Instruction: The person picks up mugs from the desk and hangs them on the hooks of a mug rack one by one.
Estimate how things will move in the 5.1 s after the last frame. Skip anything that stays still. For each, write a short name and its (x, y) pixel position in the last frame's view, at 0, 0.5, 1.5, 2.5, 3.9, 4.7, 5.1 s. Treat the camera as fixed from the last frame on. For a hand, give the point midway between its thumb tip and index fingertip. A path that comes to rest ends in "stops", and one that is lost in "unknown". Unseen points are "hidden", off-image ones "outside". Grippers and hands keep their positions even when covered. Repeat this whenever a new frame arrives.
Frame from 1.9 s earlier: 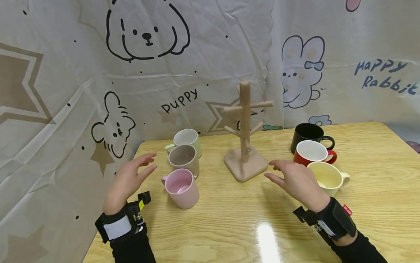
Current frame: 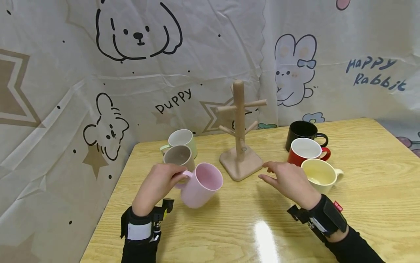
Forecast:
pink mug: (201, 186) (231, 189) (244, 186) (245, 189) (256, 165) (248, 162) (247, 161)
left hand: (184, 175) (212, 176) (220, 174) (223, 175) (214, 166) (216, 168) (216, 169)
right hand: (255, 172) (256, 171) (256, 157) (237, 177) (253, 159) (244, 157) (242, 156)

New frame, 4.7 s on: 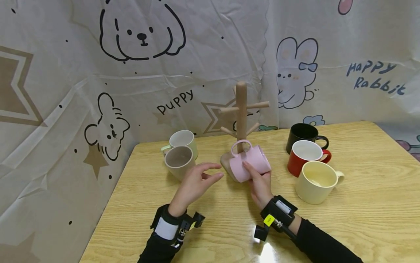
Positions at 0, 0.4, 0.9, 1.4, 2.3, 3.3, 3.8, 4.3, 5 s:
pink mug: (249, 163) (248, 163) (248, 163) (248, 163) (247, 163) (247, 163) (241, 160) (228, 152) (225, 146)
right hand: (245, 158) (244, 157) (245, 158) (246, 160) (274, 127) (232, 94) (238, 91) (238, 91) (234, 90)

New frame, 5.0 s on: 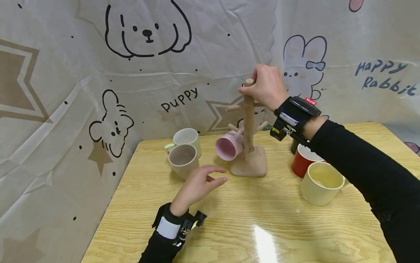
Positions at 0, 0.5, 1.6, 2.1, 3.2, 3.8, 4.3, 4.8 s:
left hand: (222, 174) (222, 174) (221, 174) (219, 174) (167, 150) (162, 159) (163, 169) (165, 166)
right hand: (241, 89) (266, 74) (285, 157) (273, 168) (275, 167) (275, 169) (273, 170) (272, 171)

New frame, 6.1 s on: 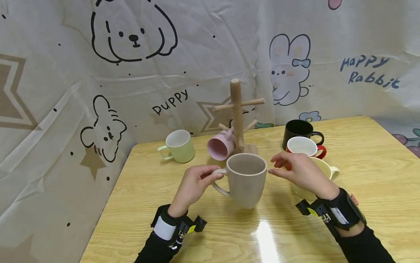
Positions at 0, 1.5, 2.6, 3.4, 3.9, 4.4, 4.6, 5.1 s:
gray-beige mug: (246, 180) (247, 189) (255, 166) (245, 161) stops
left hand: (218, 171) (217, 171) (203, 165) (205, 167) (205, 168) (204, 167) (203, 167) (200, 166)
right hand: (264, 165) (241, 173) (254, 157) (246, 160) (244, 160) (257, 157) (266, 152) (269, 132)

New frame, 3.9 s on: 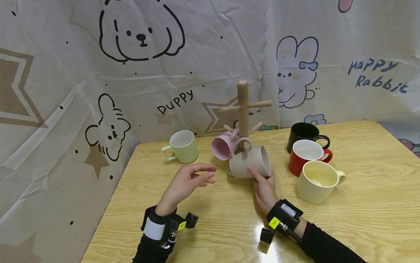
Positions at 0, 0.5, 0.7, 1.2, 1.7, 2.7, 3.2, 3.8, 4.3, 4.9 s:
pink mug: (224, 146) (224, 146) (224, 146) (224, 146) (224, 146) (224, 146) (234, 136) (260, 141) stops
gray-beige mug: (249, 162) (249, 162) (249, 162) (249, 162) (249, 162) (249, 162) (239, 165) (227, 155) (224, 154) (224, 154)
left hand: (210, 169) (209, 169) (208, 169) (205, 167) (207, 172) (203, 176) stops
right hand: (249, 162) (262, 159) (271, 154) (276, 135) (239, 86) (232, 91) stops

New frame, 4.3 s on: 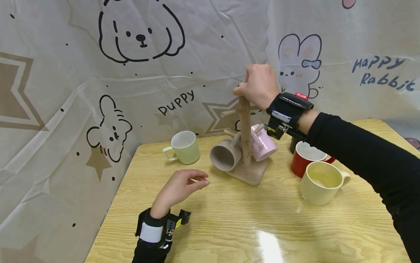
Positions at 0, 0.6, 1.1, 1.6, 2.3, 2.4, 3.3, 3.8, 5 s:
light green mug: (185, 148) (185, 148) (185, 148) (185, 148) (185, 148) (185, 148) (185, 148) (185, 147) (220, 166)
left hand: (205, 178) (204, 178) (201, 177) (201, 176) (203, 178) (201, 177) (167, 151) (169, 147) (191, 164)
right hand: (237, 89) (235, 90) (278, 115) (315, 147) (289, 172) stops

